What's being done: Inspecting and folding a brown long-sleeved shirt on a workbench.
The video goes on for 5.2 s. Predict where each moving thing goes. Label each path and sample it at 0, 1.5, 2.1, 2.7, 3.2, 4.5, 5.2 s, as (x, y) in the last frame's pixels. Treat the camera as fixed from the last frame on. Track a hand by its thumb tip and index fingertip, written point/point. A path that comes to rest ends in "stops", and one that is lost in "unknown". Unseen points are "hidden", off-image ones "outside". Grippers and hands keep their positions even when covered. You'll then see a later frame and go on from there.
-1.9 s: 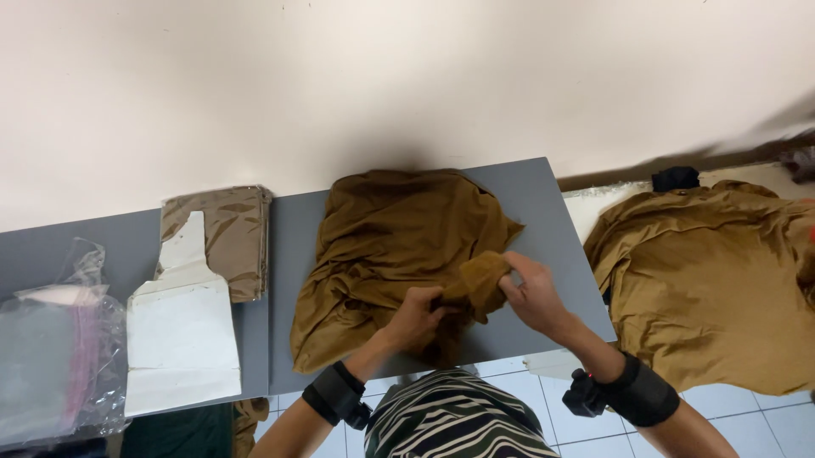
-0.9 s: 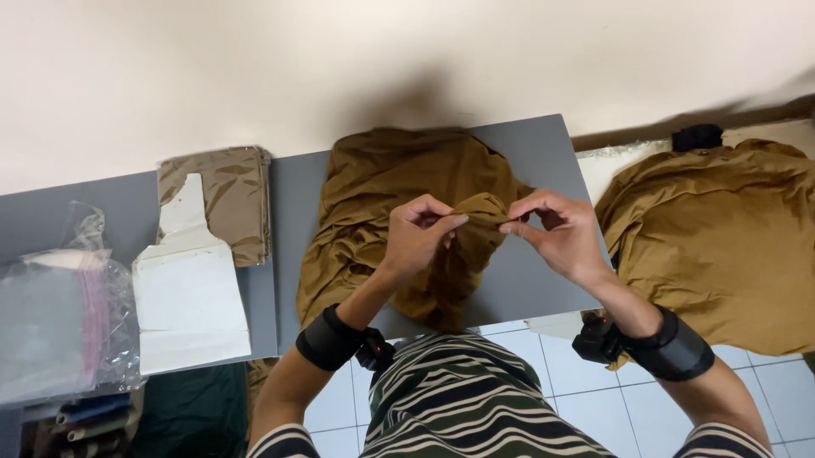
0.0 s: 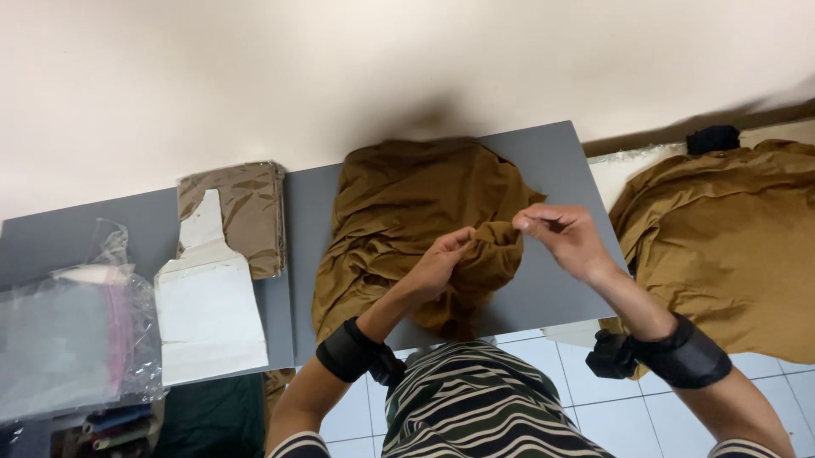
brown long-sleeved shirt: (414, 232) (421, 212) (421, 219) stops
left hand: (475, 241)/(491, 236) (469, 223)/(462, 239) (480, 232)/(482, 218) (476, 197)/(470, 200) (486, 203)/(486, 200) (477, 196)/(469, 209) (460, 198)/(475, 187)
right hand: (521, 224)/(514, 222) (524, 225)/(518, 204) (508, 243)/(517, 224) (539, 198)/(520, 201) (537, 211)/(530, 204) (529, 216)/(536, 217) (553, 212)/(553, 195)

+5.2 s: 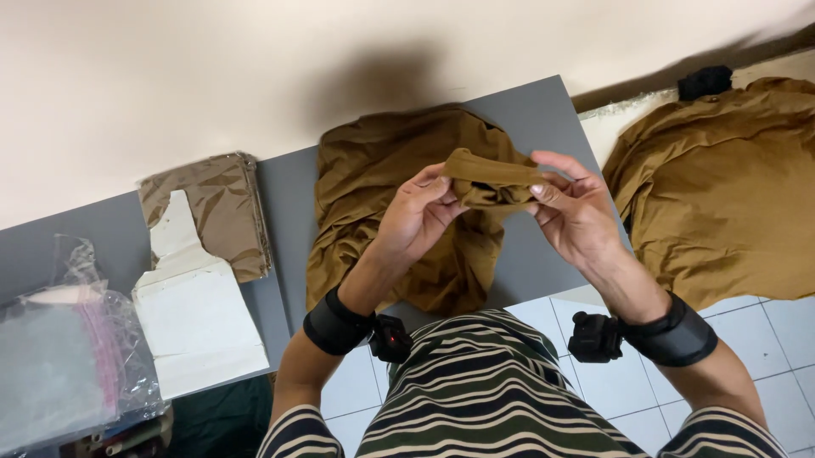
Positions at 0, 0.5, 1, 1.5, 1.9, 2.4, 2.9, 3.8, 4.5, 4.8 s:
brown long-sleeved shirt: (405, 204) (411, 202) (408, 193) (409, 202) (402, 204) (403, 202) (405, 197) (418, 209) (429, 206) (423, 203)
left hand: (441, 177)/(456, 164) (446, 174)/(456, 189) (439, 188)/(451, 146) (447, 184)/(430, 116) (451, 182)/(425, 114) (451, 193)/(413, 109) (485, 207)/(428, 117) (390, 284)/(377, 274) (374, 281)/(365, 272) (362, 276)/(350, 268)
right hand: (540, 184)/(538, 166) (553, 177)/(544, 204) (565, 205)/(555, 160) (555, 201)/(542, 154) (568, 198)/(572, 150) (568, 183)/(569, 160) (514, 222)/(511, 184) (735, 148)/(733, 126) (480, 308)/(466, 290) (525, 238)/(520, 231)

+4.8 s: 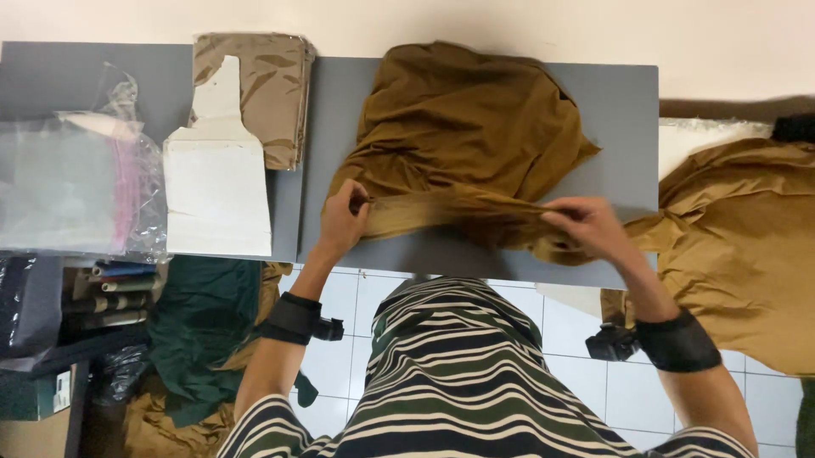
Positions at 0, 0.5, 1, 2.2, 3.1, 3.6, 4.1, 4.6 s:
brown long-sleeved shirt: (461, 150) (475, 143) (489, 150) (488, 149) (492, 149) (494, 151) (492, 149) (496, 155)
left hand: (375, 204)/(365, 191) (433, 186)/(431, 184) (448, 203)/(439, 166) (460, 189)/(450, 188) (472, 209)/(457, 209) (478, 214)/(461, 217) (435, 156)/(430, 166) (434, 168)/(435, 169)
right hand: (550, 219)/(546, 211) (589, 202)/(599, 185) (556, 188)/(557, 179) (457, 218)/(461, 218) (475, 205)/(474, 196) (481, 210)/(481, 204) (517, 243)/(519, 241) (488, 202)/(491, 204)

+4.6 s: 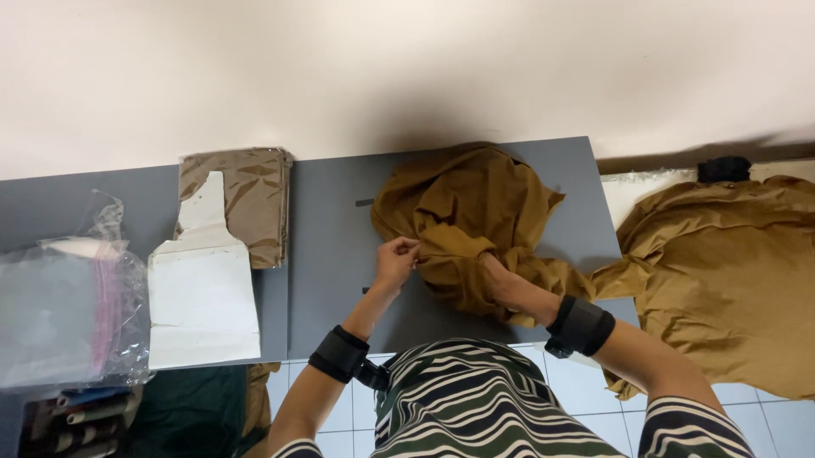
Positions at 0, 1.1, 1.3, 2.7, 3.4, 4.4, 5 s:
brown long-sleeved shirt: (474, 226) (454, 224) (459, 224) (449, 235) (442, 252) (441, 251) (443, 267)
left hand: (420, 245)/(421, 246) (418, 238)/(415, 237) (452, 241)/(452, 231) (443, 333)/(437, 320) (429, 298)/(435, 299) (417, 289)/(420, 281) (383, 284)/(407, 285)
right hand: (474, 270)/(478, 271) (484, 223)/(477, 196) (464, 253)/(458, 209) (469, 334)/(467, 331) (477, 306)/(481, 315) (455, 295)/(458, 279) (502, 316)/(508, 309)

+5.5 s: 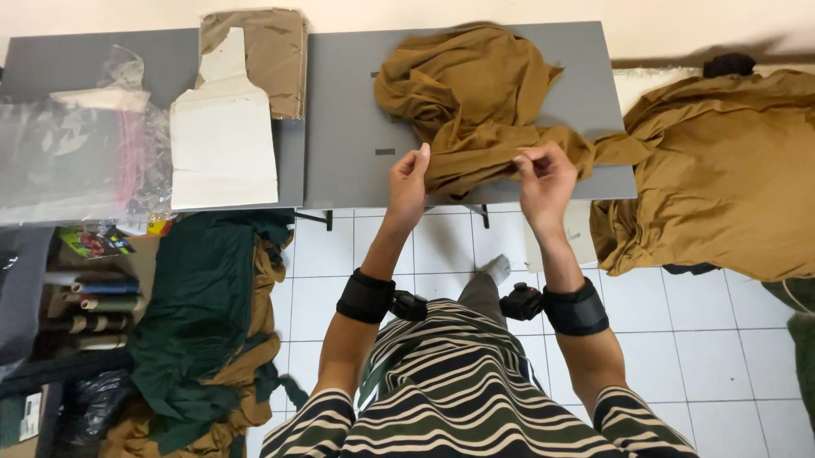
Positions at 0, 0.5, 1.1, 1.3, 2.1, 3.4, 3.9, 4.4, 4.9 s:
left hand: (426, 149)/(438, 164) (441, 158)/(445, 154) (469, 183)/(455, 167) (469, 198)/(462, 182) (457, 182)/(450, 179) (421, 157)/(411, 162) (433, 167)/(427, 157) (429, 173)/(433, 175) (441, 185)/(451, 169)
right hand: (509, 157)/(516, 161) (495, 163)/(497, 170) (523, 155)/(522, 158) (518, 157)/(518, 165) (488, 202)/(495, 189) (512, 171)/(525, 172) (475, 180)/(475, 177) (493, 168)/(501, 170) (493, 190)/(481, 167)

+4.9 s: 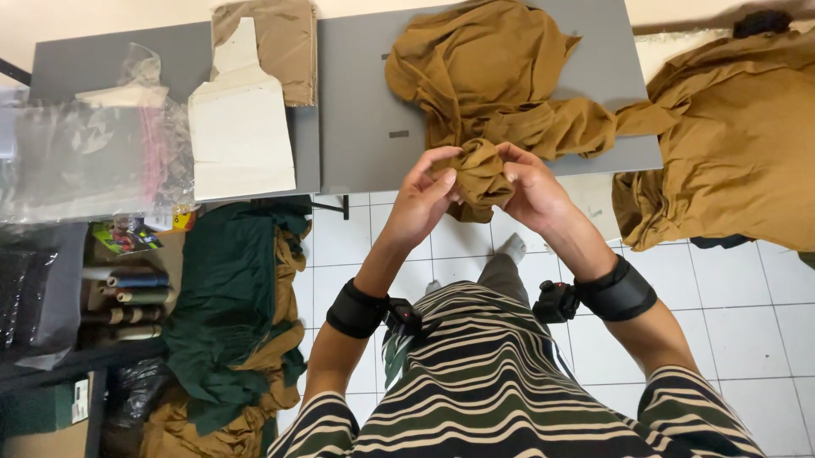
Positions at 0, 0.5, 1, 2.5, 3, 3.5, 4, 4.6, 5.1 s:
brown long-sleeved shirt: (486, 92) (492, 98) (490, 106) (484, 103) (476, 94) (491, 77) (487, 92) (441, 173) (434, 162)
left hand: (448, 174)/(458, 158) (469, 197)/(455, 146) (450, 182)/(448, 176) (444, 183)/(439, 184) (172, 160)/(168, 184) (423, 146)/(407, 126) (446, 166)/(449, 138) (426, 210)/(421, 189) (425, 223)/(417, 202)
right hand: (503, 177)/(490, 154) (504, 168)/(501, 167) (500, 159)/(493, 164) (485, 192)/(488, 180) (553, 149)/(547, 136) (529, 133)/(544, 103) (532, 56)/(540, 47) (512, 26)/(509, 10) (564, 6)/(556, 2)

